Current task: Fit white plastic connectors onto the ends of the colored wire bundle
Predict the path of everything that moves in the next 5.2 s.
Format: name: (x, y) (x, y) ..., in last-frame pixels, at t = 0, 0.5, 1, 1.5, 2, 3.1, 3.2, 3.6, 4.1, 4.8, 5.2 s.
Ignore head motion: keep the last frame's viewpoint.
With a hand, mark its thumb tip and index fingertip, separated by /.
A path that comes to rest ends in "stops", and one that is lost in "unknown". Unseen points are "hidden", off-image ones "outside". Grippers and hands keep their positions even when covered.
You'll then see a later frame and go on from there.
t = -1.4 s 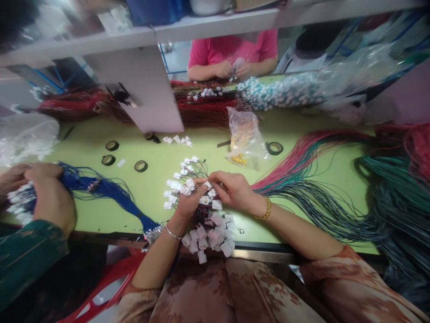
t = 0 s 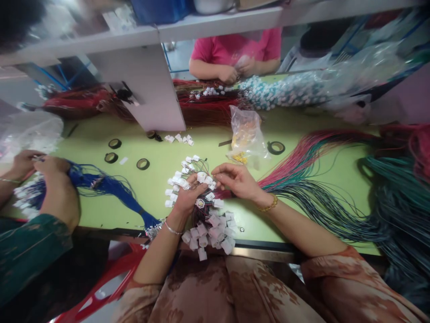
right hand: (215, 176)/(212, 176) (215, 181)/(211, 184) (218, 186)/(207, 182) (212, 188)/(204, 183) (232, 162)/(232, 164) (206, 176)/(205, 175) (206, 177)/(204, 178) (208, 182)/(203, 183) (210, 181)/(205, 184) (209, 186)/(204, 190) (206, 194)/(196, 187)

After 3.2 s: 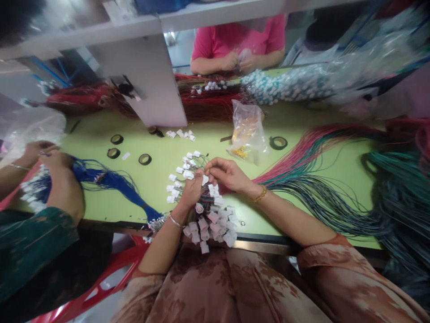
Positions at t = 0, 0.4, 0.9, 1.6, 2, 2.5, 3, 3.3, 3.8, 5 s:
left hand: (205, 171)/(208, 182) (200, 168)/(202, 182) (201, 169)/(201, 184) (199, 169)/(202, 182) (198, 167)/(199, 183) (213, 179)/(204, 185) unknown
right hand: (208, 170)/(206, 171) (210, 175)/(204, 177) (211, 174)/(207, 177) (211, 179)/(206, 183) (208, 187)/(198, 180) (230, 156)/(229, 155) (205, 170)/(205, 169) (206, 174)/(204, 175) (210, 168)/(212, 168) (218, 160)/(220, 164)

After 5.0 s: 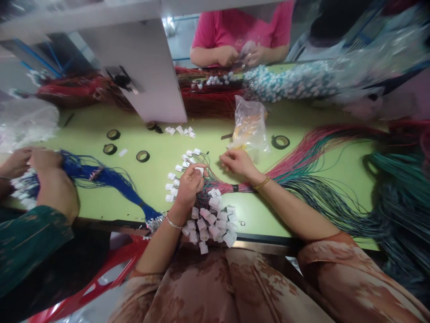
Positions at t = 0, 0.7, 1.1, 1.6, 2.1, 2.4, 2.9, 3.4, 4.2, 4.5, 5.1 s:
colored wire bundle with white connectors: (206, 197) (205, 195) (205, 195) (205, 196) (204, 197) (205, 196) (206, 196) (206, 197) (200, 205) (203, 206) (207, 203)
left hand: (200, 168)/(204, 167) (207, 174)/(203, 166) (208, 176)/(203, 167) (212, 178)/(205, 170) (212, 180)/(208, 171) (213, 180)/(208, 172) (212, 180)/(207, 172) (208, 177)/(205, 171) unknown
right hand: (218, 158)/(220, 163) (219, 165)/(216, 162) (218, 167)/(214, 164) (219, 169)/(216, 169) (216, 175)/(211, 177) (216, 175)/(213, 178) (217, 175)/(216, 179) (214, 182)/(206, 175) (193, 210)/(179, 168) (195, 193)/(182, 169) (202, 186)/(203, 160)

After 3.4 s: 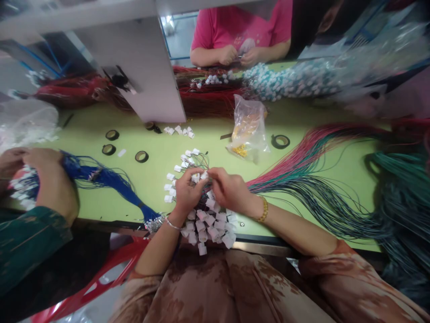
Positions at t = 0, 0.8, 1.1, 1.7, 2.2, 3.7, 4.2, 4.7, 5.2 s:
colored wire bundle with white connectors: (204, 197) (199, 205) (202, 207) (206, 203) (206, 194) stops
right hand: (212, 183)/(205, 175) (192, 210)/(177, 168) (194, 193)/(181, 169) (201, 187)/(201, 160) (242, 155)/(238, 153) (210, 161)/(210, 160) (213, 161)/(214, 161) (212, 166)/(210, 167) (212, 171)/(209, 174)

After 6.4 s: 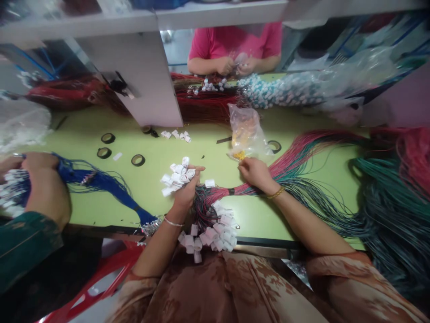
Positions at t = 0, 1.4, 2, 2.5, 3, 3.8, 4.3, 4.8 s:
left hand: (199, 170)/(200, 169) (198, 167)/(196, 179) (198, 166)/(194, 175) (196, 167)/(191, 168) (188, 164)/(192, 174) (201, 172)/(196, 169) stops
right hand: (242, 167)/(243, 168) (207, 174)/(198, 176) (204, 177)/(196, 177) (216, 174)/(208, 168) (249, 156)/(248, 161) (236, 158)/(235, 159) (210, 162)/(208, 161) (207, 167)/(204, 169)

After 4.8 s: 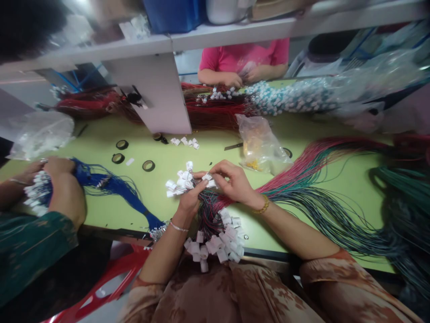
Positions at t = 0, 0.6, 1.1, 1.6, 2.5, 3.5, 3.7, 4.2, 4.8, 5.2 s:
left hand: (209, 181)/(205, 177) (211, 181)/(205, 180) (209, 181)/(205, 179) (203, 175)/(203, 174) (205, 179)/(204, 168) (209, 180)/(202, 177) (209, 180)/(203, 178) (207, 179)/(202, 178) (197, 175)/(197, 173) (208, 176)/(207, 170)
right hand: (215, 174)/(212, 176) (213, 175)/(217, 172) (212, 188)/(204, 182) (264, 171)/(262, 170) (220, 172)/(218, 170) (214, 176)/(210, 177) (214, 176)/(212, 176) (213, 181)/(208, 176) (224, 177)/(222, 177) (261, 169)/(259, 169)

